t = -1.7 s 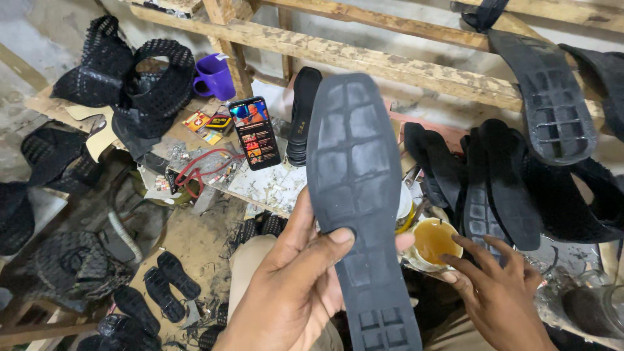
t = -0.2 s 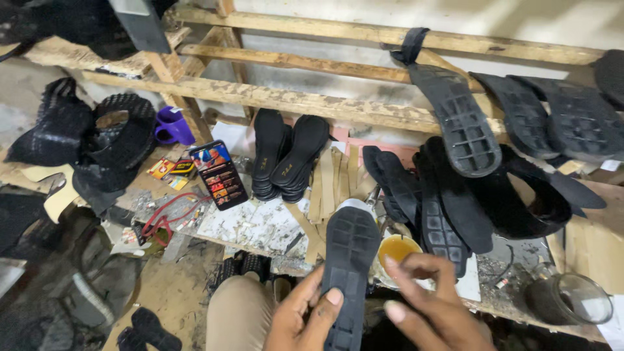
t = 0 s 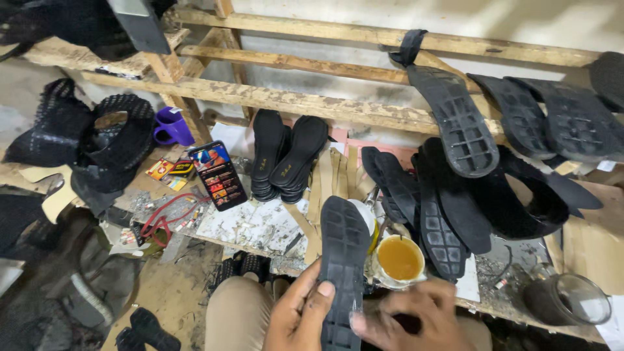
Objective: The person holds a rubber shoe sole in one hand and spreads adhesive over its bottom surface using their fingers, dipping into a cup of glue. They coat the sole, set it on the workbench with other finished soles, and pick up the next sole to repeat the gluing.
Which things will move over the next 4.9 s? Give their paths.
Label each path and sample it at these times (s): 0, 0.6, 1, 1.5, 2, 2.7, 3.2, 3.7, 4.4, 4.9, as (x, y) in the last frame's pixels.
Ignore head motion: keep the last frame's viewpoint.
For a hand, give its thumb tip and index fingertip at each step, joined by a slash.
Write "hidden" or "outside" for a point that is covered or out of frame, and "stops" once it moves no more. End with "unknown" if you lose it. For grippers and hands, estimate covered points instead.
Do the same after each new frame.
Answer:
black rubber shoe sole: (342, 278) (345, 282) (343, 271) (310, 248) (326, 261) (349, 295) (346, 301) (362, 310) (352, 306) (342, 295)
left hand: (332, 288)/(334, 260) (342, 288)/(337, 248) (346, 289)/(325, 248) (346, 279)/(284, 241) (309, 279)/(264, 233) (343, 276)/(336, 251) (346, 322)/(340, 282) (355, 331)/(355, 282) (346, 328)/(344, 283) (344, 331)/(339, 282)
right hand: (374, 318)/(362, 302) (392, 327)/(382, 316) (403, 305)/(374, 290) (397, 322)/(374, 311) (412, 295)/(396, 270) (373, 313)/(395, 256) (403, 278)/(406, 255) (409, 306)/(380, 284) (403, 314)/(372, 303) (408, 286)/(407, 277)

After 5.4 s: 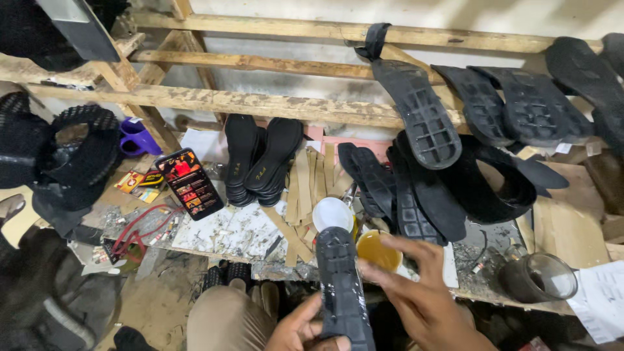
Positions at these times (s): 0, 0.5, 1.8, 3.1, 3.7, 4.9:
black rubber shoe sole: (343, 294) (328, 287) (260, 266) (341, 307) (316, 302) (318, 287)
left hand: (343, 339)/(340, 285) (337, 322)/(330, 262) (303, 291)/(250, 238) (342, 292)/(340, 258) (317, 284)/(311, 250) (318, 307)/(309, 264)
right hand: (387, 290)/(360, 278) (390, 312)/(364, 300) (354, 322)/(329, 310) (396, 298)/(381, 276) (374, 316)/(350, 311) (376, 277)/(378, 251)

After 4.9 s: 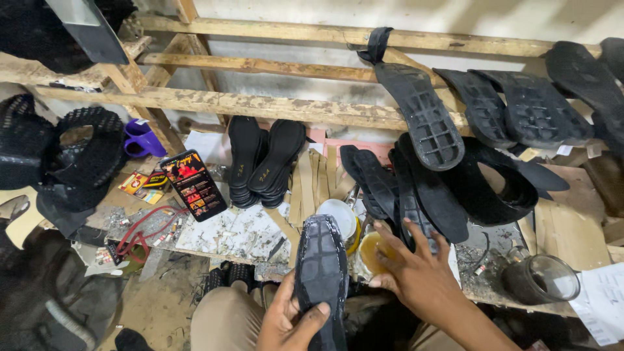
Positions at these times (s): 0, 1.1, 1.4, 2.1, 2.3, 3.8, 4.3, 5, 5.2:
black rubber shoe sole: (322, 288) (343, 293) (319, 292) (332, 290) (335, 289) (256, 260) outside hidden hidden
black rubber shoe sole: (437, 195) (437, 195) (437, 195) (437, 195) (437, 195) (437, 195) (437, 195) (440, 203) (446, 208)
left hand: (321, 307)/(312, 265) (322, 314)/(325, 271) (271, 296)/(327, 273) (270, 283)/(332, 255) (271, 281)/(331, 257) (180, 251)/(239, 191) (322, 259)/(329, 209) (285, 273)/(307, 255) (309, 278)/(327, 261)
right hand: (379, 278)/(380, 252) (401, 284)/(347, 270) (382, 286)/(329, 261) (379, 304)/(326, 299) (364, 335)/(335, 327) (330, 311)/(350, 279) outside (432, 223)/(462, 183) (442, 230)/(471, 179)

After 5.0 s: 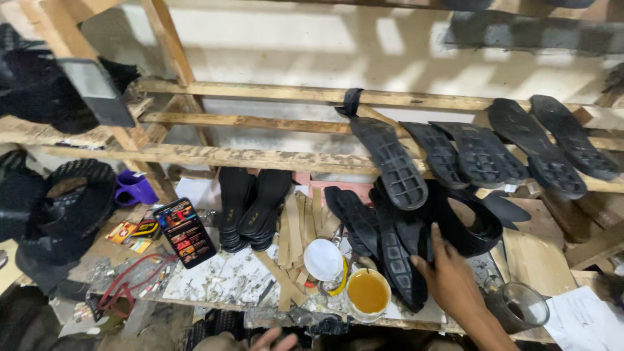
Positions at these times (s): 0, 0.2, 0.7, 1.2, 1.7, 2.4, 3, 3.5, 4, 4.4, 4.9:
black rubber shoe sole: (419, 239) (424, 243) (410, 322) (310, 332) (321, 328) (326, 318) (331, 320) (333, 330) (320, 321) (312, 325) (307, 317)
left hand: (275, 317)/(296, 297) (300, 321)/(316, 302) (370, 343)/(351, 305) outside/(302, 317) (310, 335)/(311, 302) (307, 327)/(307, 292) (325, 340)/(313, 303) outside/(322, 317) (308, 338)/(297, 311) (310, 345)/(294, 304) (312, 335)/(285, 302)
right hand: (413, 259)/(435, 220) (422, 265)/(442, 216) (407, 300)/(416, 246) (371, 309)/(368, 288) (387, 333)/(382, 312) (386, 331)/(379, 301) (392, 329)/(385, 295) (372, 347)/(354, 317) outside outside outside

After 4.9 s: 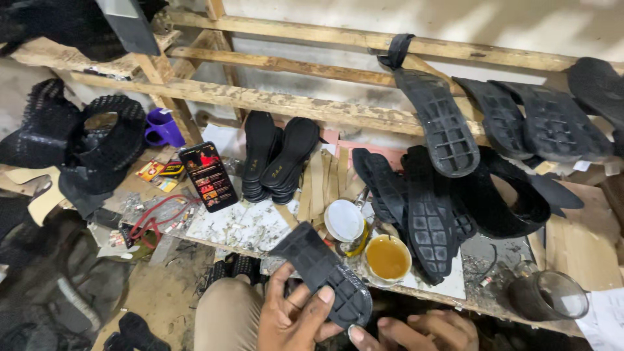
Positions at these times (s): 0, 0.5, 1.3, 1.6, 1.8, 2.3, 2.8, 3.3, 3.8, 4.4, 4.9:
black rubber shoe sole: (322, 273) (307, 230) (326, 300) (331, 288) (324, 293) (350, 305) (352, 295) (322, 277) (347, 275) (330, 272) (321, 266)
left hand: (326, 291)/(302, 256) (319, 308)/(300, 258) (320, 286)/(306, 250) (338, 308)/(326, 269) (327, 314)/(322, 285) (340, 335)/(337, 295) (345, 324)/(343, 278) (329, 295)/(313, 257) (351, 316)/(344, 262) (339, 297)/(326, 244) (332, 285)/(320, 242)
right hand: (375, 325)/(361, 328) (384, 304)/(388, 294) (386, 310)/(362, 298) (365, 321)/(375, 265) (383, 291)/(388, 247) (394, 303)/(367, 277) (395, 313)/(370, 299) (392, 279)/(392, 260) (385, 298)/(361, 282) (396, 300)/(365, 282) (376, 299)/(359, 294)

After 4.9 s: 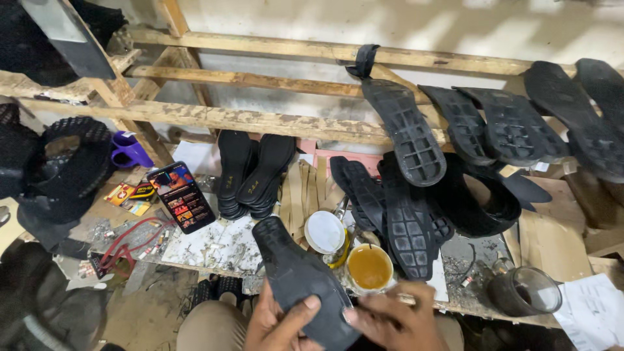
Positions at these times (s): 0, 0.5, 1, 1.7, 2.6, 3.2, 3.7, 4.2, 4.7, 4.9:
black rubber shoe sole: (302, 281) (276, 269) (274, 221) (340, 311) (324, 303) (307, 305) (339, 302) (324, 290) (316, 300) (329, 291)
left hand: (314, 300)/(300, 256) (307, 286)/(268, 249) (275, 290)/(248, 248) (331, 301)/(333, 263) (330, 312)/(321, 265) (311, 318)/(302, 276) (335, 342)/(329, 279) (269, 297)/(326, 282) (268, 283)/(337, 272) (274, 284)/(329, 263)
right hand: (359, 311)/(340, 308) (365, 305)/(344, 305) (369, 290)/(368, 256) (390, 299)/(359, 289) (372, 302)/(357, 259) (366, 293)/(364, 258) (387, 304)/(344, 289) (370, 299)/(333, 284) (361, 320)/(319, 315) (390, 292)/(333, 276)

